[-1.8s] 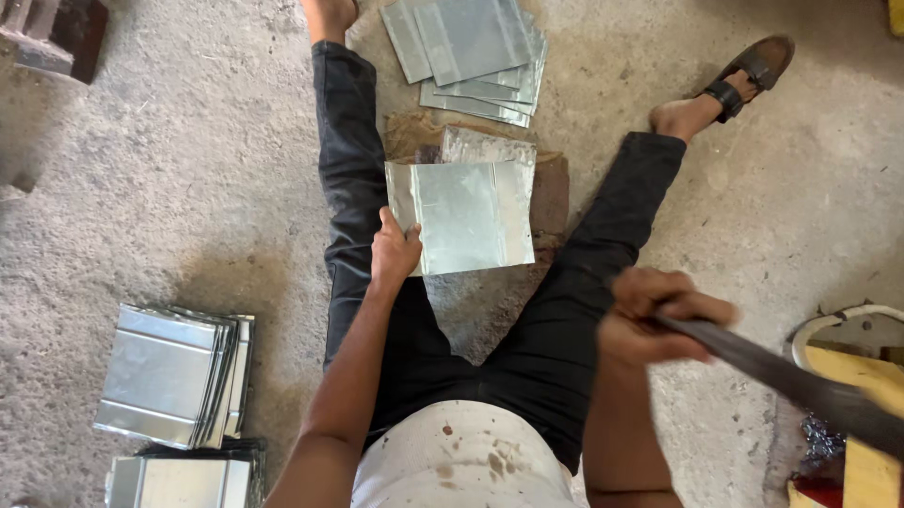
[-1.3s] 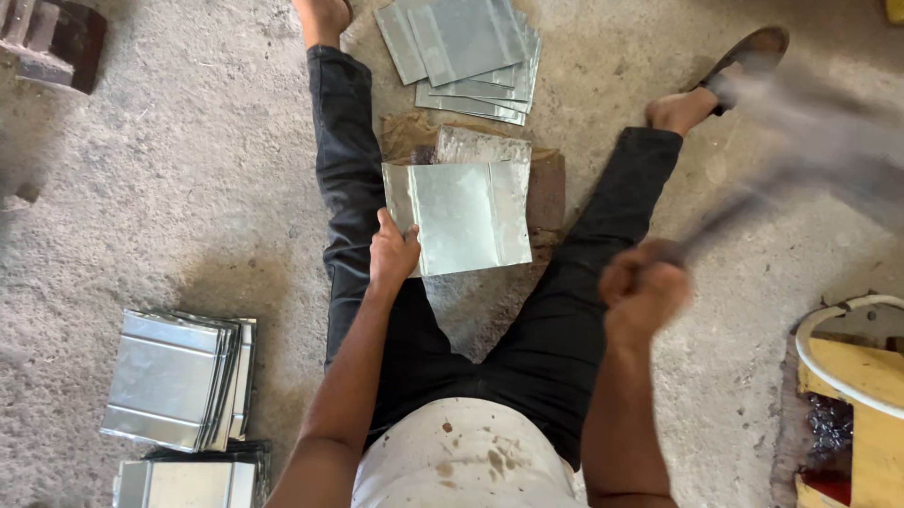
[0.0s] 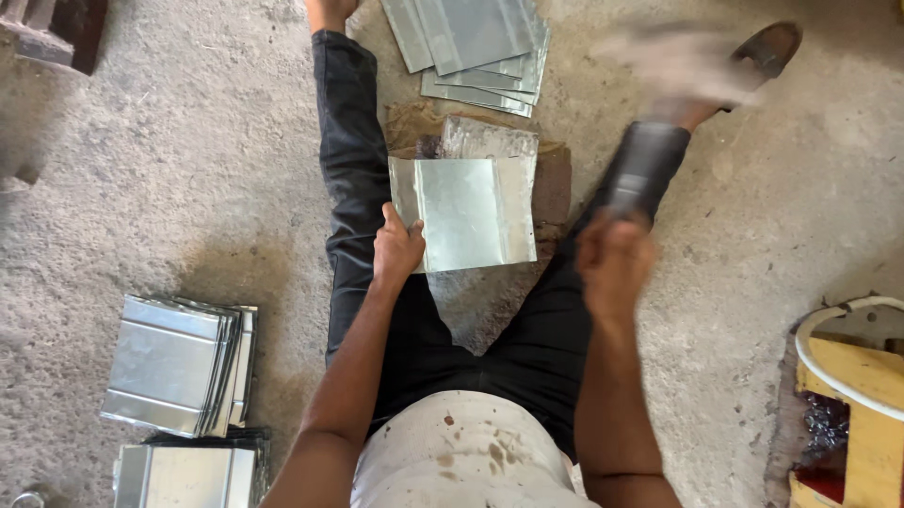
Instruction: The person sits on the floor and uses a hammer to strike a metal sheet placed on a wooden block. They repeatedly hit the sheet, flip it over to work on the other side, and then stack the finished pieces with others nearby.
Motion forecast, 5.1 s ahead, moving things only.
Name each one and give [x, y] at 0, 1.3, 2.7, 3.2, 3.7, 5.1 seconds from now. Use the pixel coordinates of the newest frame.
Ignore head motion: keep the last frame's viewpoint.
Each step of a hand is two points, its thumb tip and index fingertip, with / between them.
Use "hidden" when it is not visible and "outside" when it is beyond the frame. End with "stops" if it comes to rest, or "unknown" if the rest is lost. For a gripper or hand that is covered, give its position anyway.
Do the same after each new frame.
steel hammer: [658, 134] [617, 160] [534, 219] [539, 238] [525, 221] [560, 253]
silver metal sheet: [463, 213] [455, 203] [449, 171] [446, 166] [441, 164] [468, 173]
left hand: [420, 223]/[395, 209] [414, 211]/[390, 199] [404, 177]/[382, 162] [402, 165]/[377, 145] [397, 174]/[371, 157] [448, 167]/[409, 147]
right hand: [629, 224]/[598, 231] [606, 243]/[578, 253] [532, 263]/[527, 266] [538, 271]/[533, 280] [530, 263]/[526, 262] [557, 281]/[541, 297]

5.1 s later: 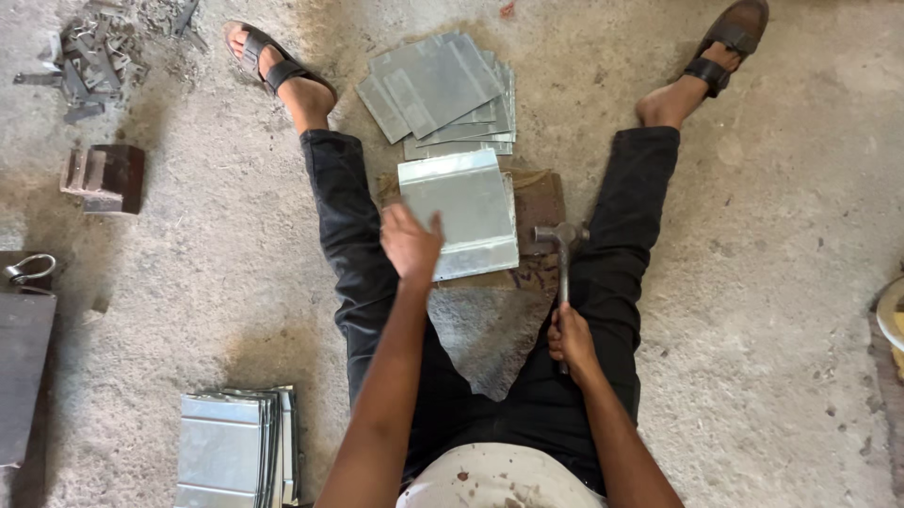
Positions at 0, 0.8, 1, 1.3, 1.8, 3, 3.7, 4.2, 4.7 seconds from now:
steel hammer: [564, 274] [564, 265] [563, 260] [551, 268] [530, 259] [529, 205] [507, 220] [564, 212] [756, 238]
left hand: [437, 215]/[401, 204] [438, 255]/[409, 247] [430, 278]/[427, 280] [428, 216]/[388, 212] [427, 220]/[392, 227] [430, 217]/[393, 229] [425, 214]/[389, 226] [429, 223]/[388, 232] [427, 216]/[389, 226]
right hand: [565, 302]/[554, 321] [560, 297]/[551, 313] [558, 296]/[550, 312] [545, 304]/[547, 317] [527, 300]/[528, 303] [536, 241]/[540, 260] [527, 251]/[531, 267] [546, 255]/[536, 266] [643, 273]/[608, 257]

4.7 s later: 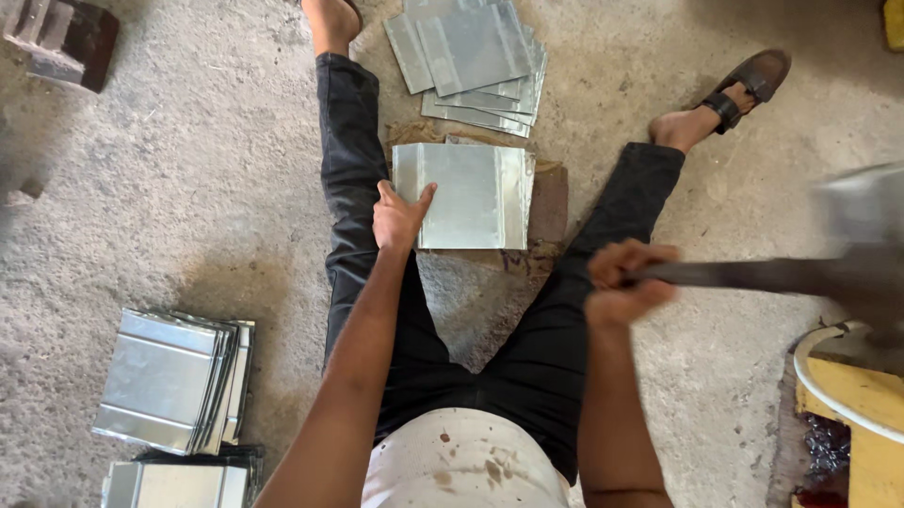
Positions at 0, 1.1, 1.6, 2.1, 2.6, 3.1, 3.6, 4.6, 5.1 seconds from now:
steel hammer: [784, 277] [713, 196] [597, 187] [541, 208] [550, 221] [761, 343] [720, 256] [628, 247] [706, 261]
right hand: [669, 289]/[630, 266] [642, 280]/[607, 272] [609, 261]/[580, 278] [550, 258]/[547, 269] [553, 272]/[541, 280] [661, 340]/[631, 305] [661, 315]/[622, 300] [599, 304]/[575, 314] [644, 321]/[611, 314]

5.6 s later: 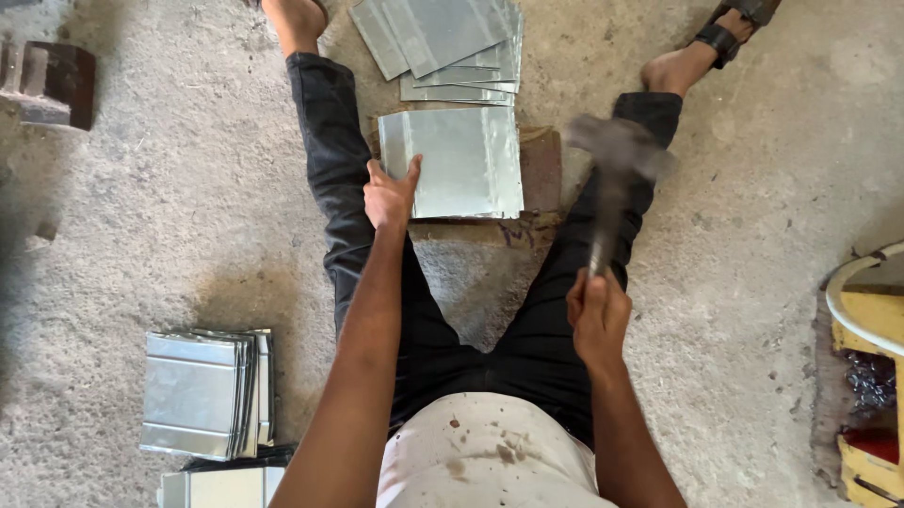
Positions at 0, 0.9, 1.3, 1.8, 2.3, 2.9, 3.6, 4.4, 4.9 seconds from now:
steel hammer: [609, 205] [534, 237] [530, 236] [625, 185] [545, 178] [548, 146] [552, 163] [515, 224] [524, 225]
silver metal sheet: [451, 162] [446, 164] [445, 175] [429, 173] [431, 170] [429, 175] [433, 173] [430, 166] [422, 157]
left hand: [422, 158]/[381, 168] [418, 162]/[376, 170] [417, 172]/[375, 180] [399, 166]/[357, 176] [400, 167]/[359, 176] [401, 168]/[359, 180] [401, 167]/[360, 180] [400, 159]/[360, 172] [390, 151]/[348, 165]
right hand: [599, 281]/[577, 296] [554, 284]/[549, 304] [550, 277]/[542, 295] [586, 229]/[578, 239] [551, 227]/[547, 230] [562, 204]/[550, 227] [543, 226]/[529, 236] [524, 270]/[523, 264] [538, 268]/[535, 276]

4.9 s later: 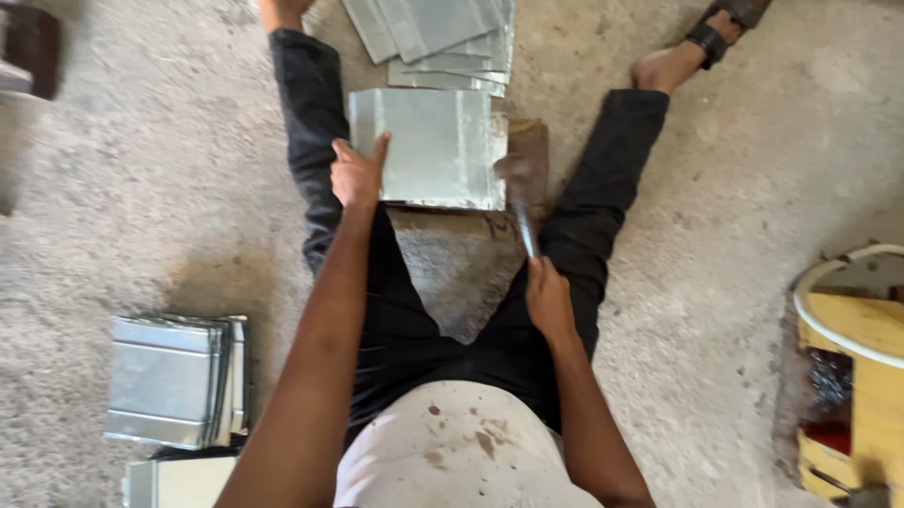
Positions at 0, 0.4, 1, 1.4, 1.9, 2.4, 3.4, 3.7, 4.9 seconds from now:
steel hammer: [523, 214] [528, 219] [547, 219] [549, 223] [548, 222] [552, 217] [557, 213] [550, 219] [548, 120]
silver metal sheet: [421, 144] [422, 152] [417, 152] [483, 193] [479, 196] [430, 126] [440, 161] [435, 170] [439, 190]
left hand: [389, 137]/[346, 150] [391, 146]/[349, 157] [375, 185]/[363, 190] [443, 211]/[408, 196] [456, 219]/[446, 225] [405, 142]/[395, 146] [407, 167]/[362, 159] [401, 167]/[366, 164] [403, 185]/[367, 187]
right hand: [535, 258]/[532, 266] [539, 265]/[538, 273] [555, 255]/[539, 276] [558, 255]/[540, 276] [557, 251]/[540, 273] [561, 249]/[542, 270] [554, 251]/[542, 265] [540, 265]/[529, 273] [566, 183]/[552, 212]

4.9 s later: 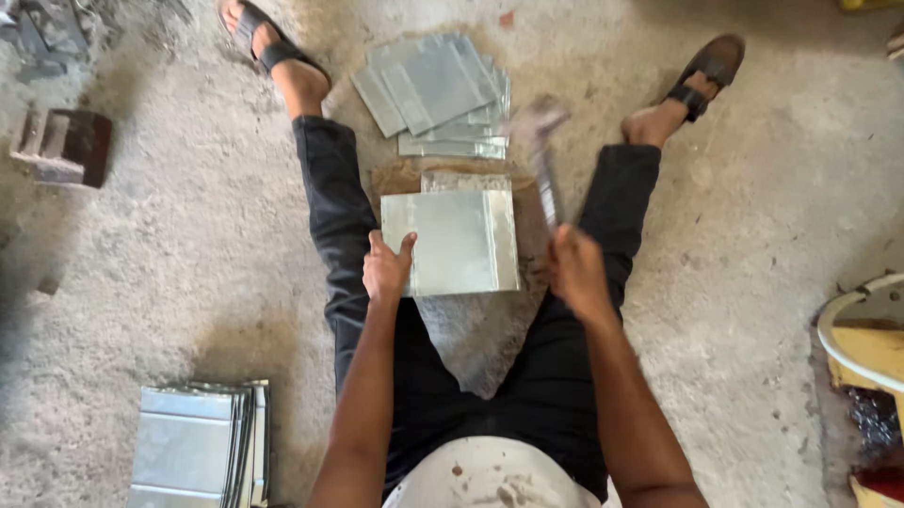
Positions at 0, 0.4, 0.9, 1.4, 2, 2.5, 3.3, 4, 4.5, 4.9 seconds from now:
steel hammer: [545, 176] [521, 224] [645, 234] [764, 216] [733, 211] [584, 182] [791, 284] [754, 317] [671, 245] [531, 254]
silver metal sheet: [449, 243] [448, 248] [450, 242] [451, 234] [448, 225] [446, 220] [447, 219] stops
left hand: [415, 240]/[382, 243] [413, 240]/[380, 242] [414, 233]/[383, 237] [422, 230]/[381, 231] [421, 223]/[382, 231] [417, 222]/[380, 230] [413, 215]/[382, 224] [407, 210]/[377, 222] [407, 199]/[377, 209] [406, 198]/[379, 208]
right hand: [566, 232]/[555, 259] [535, 247]/[536, 265] [601, 267]/[572, 254] [667, 279]/[629, 264] [657, 283]/[616, 270] [596, 259]/[576, 275] [685, 331]/[641, 304] [643, 341]/[620, 319] [636, 323]/[606, 309] [547, 300]/[544, 313]

